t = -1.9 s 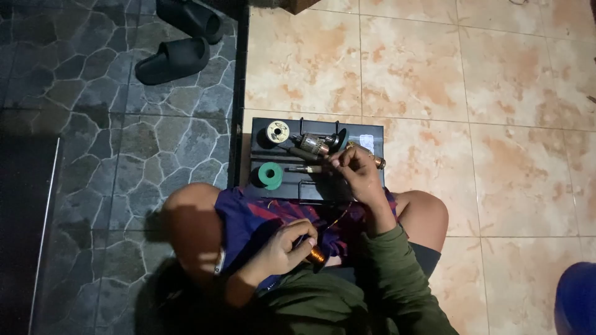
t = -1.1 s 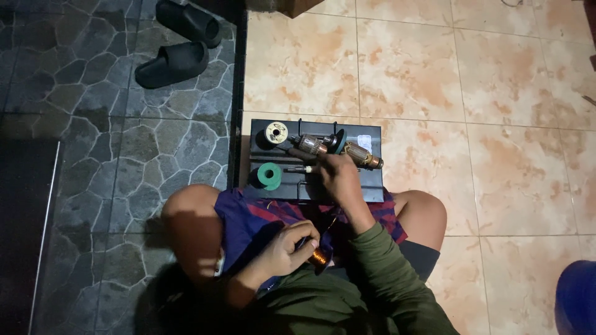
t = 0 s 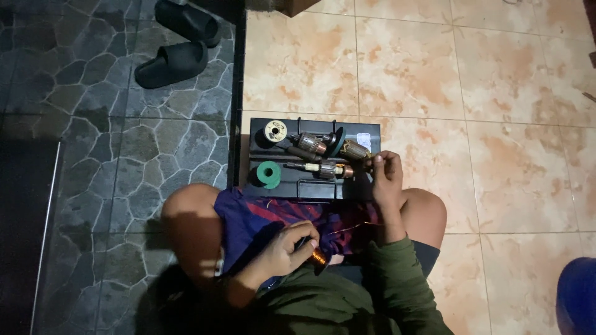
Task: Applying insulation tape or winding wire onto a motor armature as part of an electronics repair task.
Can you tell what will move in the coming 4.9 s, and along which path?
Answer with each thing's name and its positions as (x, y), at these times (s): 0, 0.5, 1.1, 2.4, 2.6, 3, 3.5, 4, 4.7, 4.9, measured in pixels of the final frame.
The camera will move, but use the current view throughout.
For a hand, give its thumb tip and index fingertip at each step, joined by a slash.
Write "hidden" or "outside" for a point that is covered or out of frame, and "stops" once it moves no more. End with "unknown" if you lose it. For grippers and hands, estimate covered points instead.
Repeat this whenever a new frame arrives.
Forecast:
blue spool of copper wire: (317, 257) (317, 256) (323, 267) (312, 235) (315, 236) (320, 242) (324, 239) (315, 202) (322, 211) (332, 214)
left hand: (316, 244)/(314, 245) (314, 243)/(315, 243) (322, 258)/(324, 254) (308, 241)/(303, 223) (310, 233)/(312, 219) (314, 243)/(317, 224) (316, 238)/(315, 226) (324, 212)/(304, 206) (331, 223)/(320, 207) (337, 225)/(329, 209)
right hand: (378, 158)/(377, 157) (372, 169)/(372, 160) (326, 264)/(331, 222) (334, 242)/(333, 236) (329, 242)/(324, 237) (331, 220)/(327, 219) (328, 217)/(329, 216) (323, 227)/(324, 210) (332, 182)/(336, 164) (328, 188)/(330, 163)

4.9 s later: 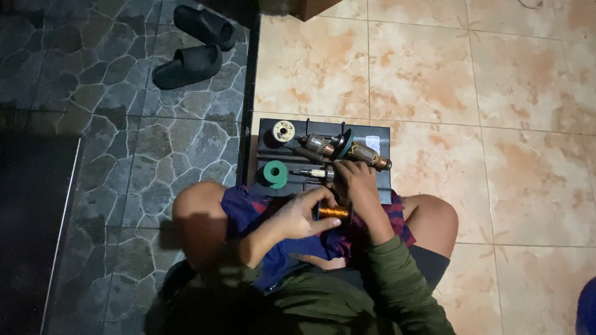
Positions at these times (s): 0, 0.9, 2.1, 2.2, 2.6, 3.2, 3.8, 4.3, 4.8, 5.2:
blue spool of copper wire: (332, 212) (322, 226) (320, 225) (318, 224) (315, 222) (314, 229) (315, 235) (311, 232) (312, 231) (305, 245)
left hand: (337, 223)/(330, 207) (329, 234)/(317, 222) (328, 231)/(317, 220) (326, 230)/(315, 218) (322, 228)/(319, 214) (323, 241)/(321, 221) (318, 245)/(320, 228) (316, 240)/(316, 225) (318, 239)/(316, 224) (306, 254)/(313, 235)
right hand: (332, 188)/(335, 163) (332, 190)/(333, 170) (322, 179)/(323, 175) (323, 180)/(324, 177) (317, 183)/(319, 180) (339, 174)/(343, 170) (336, 183)/(338, 183) (333, 180)/(341, 166) (331, 178)/(340, 170) (346, 177)/(350, 173)

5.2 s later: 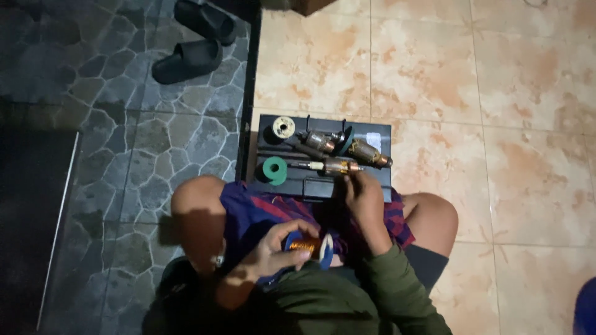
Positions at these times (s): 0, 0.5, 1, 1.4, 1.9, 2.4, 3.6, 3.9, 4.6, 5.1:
blue spool of copper wire: (306, 248) (310, 283) (300, 273) (301, 273) (297, 274) (294, 272) (298, 271) stops
left hand: (308, 257)/(315, 237) (307, 298)/(321, 275) (296, 286)/(307, 264) (301, 283)/(309, 262) (295, 281)/(304, 260) (291, 280)/(301, 260) (300, 280)/(307, 259) stops
right hand: (347, 180)/(351, 176) (321, 185)/(324, 180) (373, 188)/(374, 187) (343, 190)/(342, 183) (333, 185)/(335, 180) (343, 188)/(345, 190) (330, 192)/(332, 189) (331, 191)/(331, 180) (325, 194)/(322, 185) (370, 194)/(380, 173)

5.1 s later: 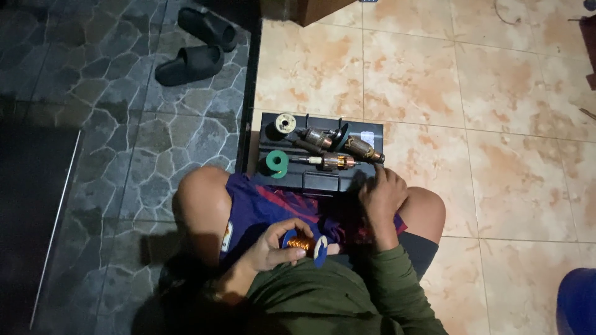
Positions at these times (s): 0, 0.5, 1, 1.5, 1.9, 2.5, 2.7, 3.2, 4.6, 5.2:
right hand: (365, 185)/(375, 165) (340, 170)/(343, 169) (320, 173)/(319, 168) (356, 179)/(357, 177) (328, 178)/(337, 175) (325, 178)/(328, 170) (324, 175)/(328, 173) (331, 171)/(332, 166) (330, 175)/(331, 168) (347, 179)/(352, 168)

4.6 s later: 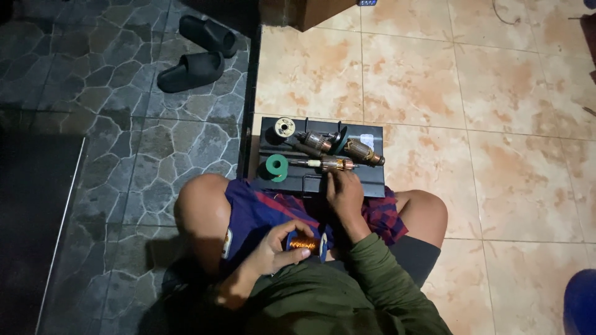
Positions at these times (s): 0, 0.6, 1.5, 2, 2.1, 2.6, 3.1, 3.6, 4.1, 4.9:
right hand: (330, 177)/(331, 169) (347, 180)/(352, 170) (319, 180)/(322, 173) (359, 178)/(364, 176) (358, 181)/(367, 174) (334, 176)/(342, 171) (315, 177)/(319, 178) (335, 175)/(339, 175) (332, 173)/(335, 174) (372, 179)/(379, 184)

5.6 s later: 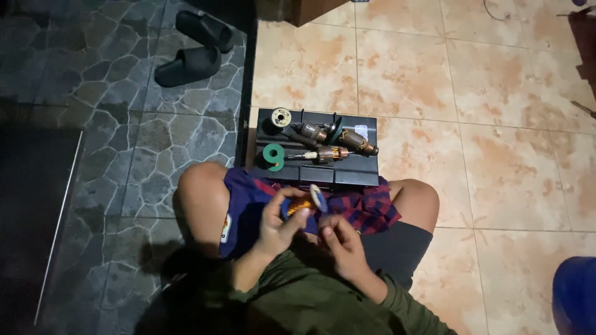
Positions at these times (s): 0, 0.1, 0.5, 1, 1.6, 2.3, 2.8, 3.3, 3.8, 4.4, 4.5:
blue spool of copper wire: (302, 204) (298, 204) (225, 234) (280, 211) (293, 198) (327, 200) (325, 211) (323, 207) (313, 211) (323, 249) (315, 215)
left hand: (307, 215)/(304, 197) (298, 213)/(297, 197) (231, 239)/(220, 226) (279, 224)/(275, 199) (296, 205)/(292, 191) (333, 208)/(327, 194) (333, 216)/(328, 202) (331, 215)/(325, 201) (307, 208)/(309, 195) (316, 234)/(319, 216) (310, 219)/(309, 206)
right hand: (326, 231)/(321, 221) (324, 233)/(321, 237) (323, 213)/(321, 215) (338, 215)/(337, 192) (289, 225)/(300, 190) (324, 230)/(325, 209) (319, 232)/(317, 219) (320, 227)/(317, 210) (321, 230)/(317, 234) (327, 219)/(326, 222) (323, 229)/(323, 233)

